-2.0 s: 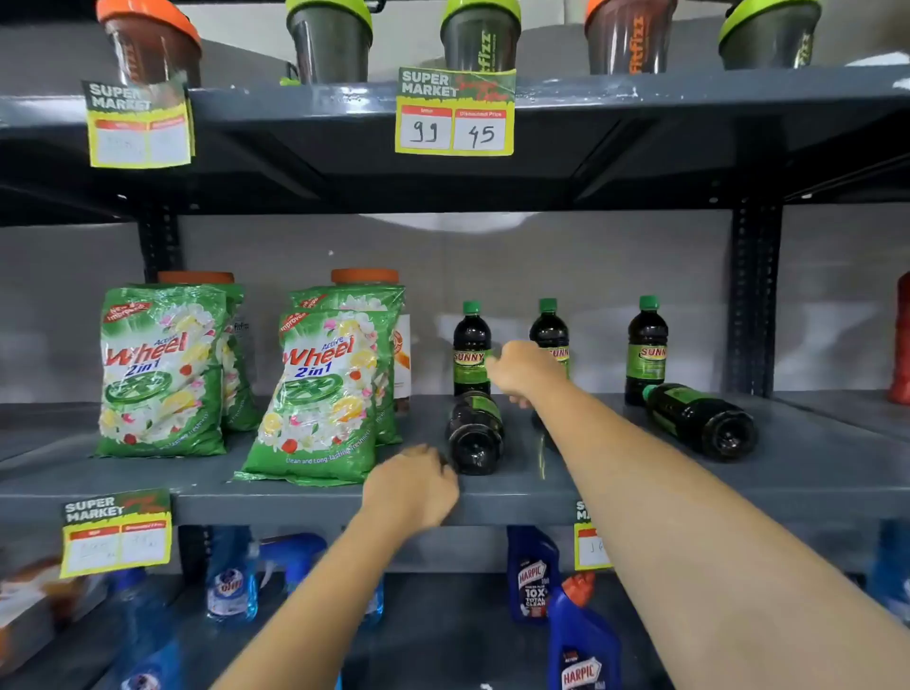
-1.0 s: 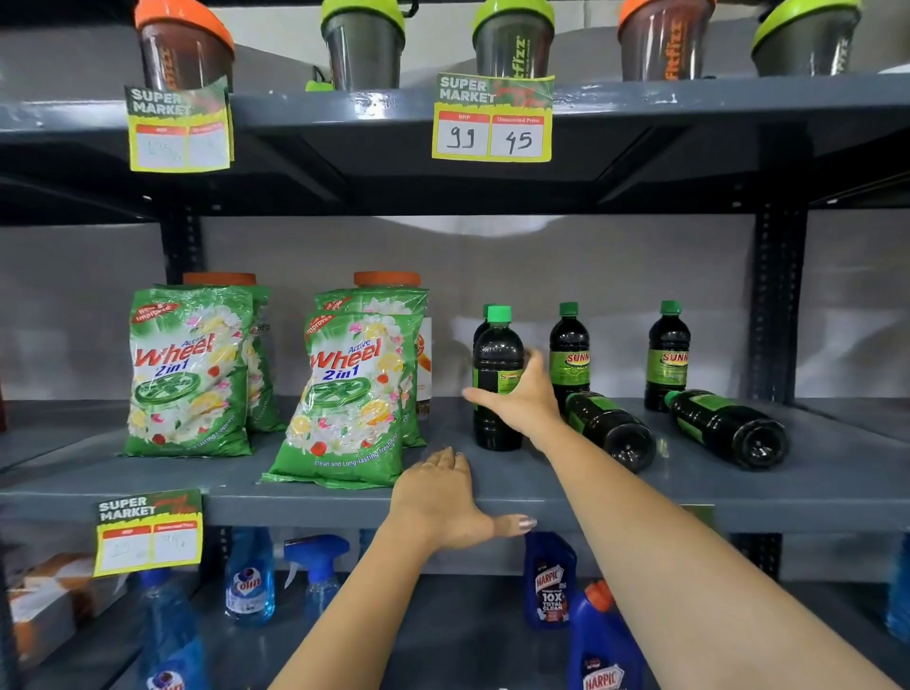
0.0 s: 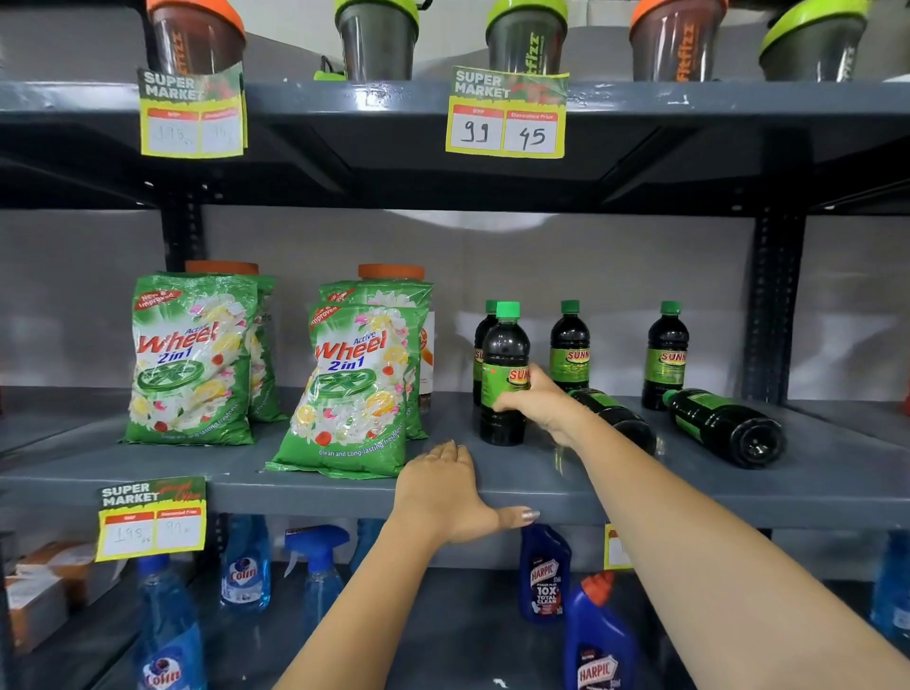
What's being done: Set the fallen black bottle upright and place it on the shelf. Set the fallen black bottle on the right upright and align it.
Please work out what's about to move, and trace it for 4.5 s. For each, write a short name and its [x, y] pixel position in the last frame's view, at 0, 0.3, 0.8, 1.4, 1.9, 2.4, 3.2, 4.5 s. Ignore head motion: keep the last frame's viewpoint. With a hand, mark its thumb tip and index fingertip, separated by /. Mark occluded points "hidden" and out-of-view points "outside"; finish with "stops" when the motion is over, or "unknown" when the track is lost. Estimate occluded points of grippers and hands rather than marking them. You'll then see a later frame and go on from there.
black Sunny bottle with green cap: [505, 376] [504, 375] [505, 376] [508, 394] stops
black Sunny bottle with green cap: [616, 420] [616, 420] [616, 420] [616, 420] [616, 420] [606, 426] [603, 378] [597, 379]
left hand: [531, 514]/[465, 439] [531, 514]/[464, 439] [531, 514]/[464, 440] [533, 517]/[463, 446] [538, 523]/[468, 461] [591, 526]/[594, 488] [594, 523]/[594, 485] [594, 518]/[595, 484]
right hand: [489, 409]/[502, 375] [471, 407]/[518, 377] [478, 409]/[502, 389] [475, 436]/[510, 401] [636, 340]/[632, 347] [585, 372]/[618, 385] [571, 392]/[621, 362] [583, 416]/[602, 383]

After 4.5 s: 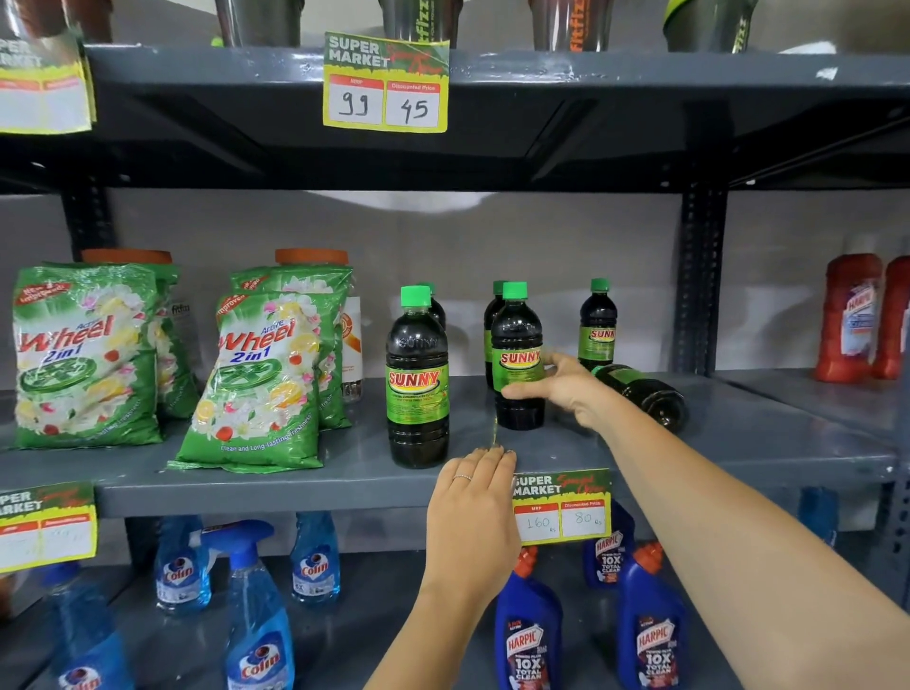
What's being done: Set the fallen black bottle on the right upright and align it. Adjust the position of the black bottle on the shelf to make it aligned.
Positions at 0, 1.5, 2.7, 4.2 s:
black Sunny bottle with green cap: [518, 359] [523, 379] stops
black Sunny bottle with green cap: [643, 396] [643, 396] [632, 354] [637, 356]
left hand: [503, 496]/[509, 463] [501, 487]/[484, 453] [639, 479]/[597, 465] [636, 478]/[600, 458]
right hand: [501, 396]/[526, 363] [583, 345]/[580, 300] [604, 382]/[648, 355] [618, 396]/[652, 359]

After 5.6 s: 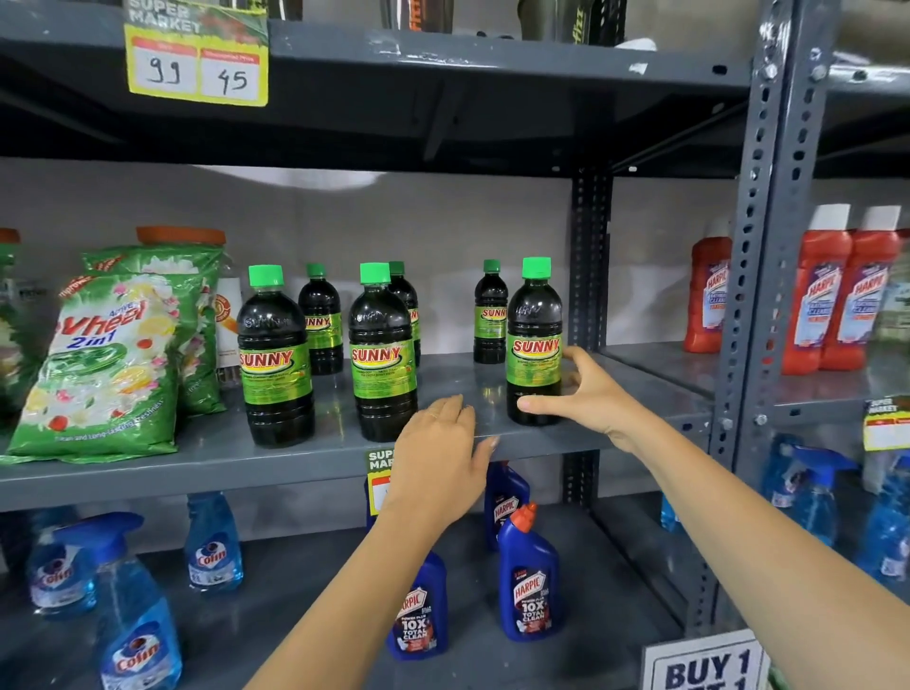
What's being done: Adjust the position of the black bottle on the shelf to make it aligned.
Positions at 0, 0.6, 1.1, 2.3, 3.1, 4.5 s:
black Sunny bottle with green cap: [382, 356] [386, 355] [407, 353] stops
left hand: [491, 434]/[469, 413] [419, 411]/[383, 382] [441, 411]/[404, 377] [305, 419]/[265, 410] [314, 432]/[258, 400] [441, 415]/[409, 402]
right hand: [520, 402]/[546, 352] [516, 410]/[543, 355] [522, 411]/[541, 353] [385, 423]/[425, 378] [386, 426]/[415, 372] [508, 403]/[544, 366]

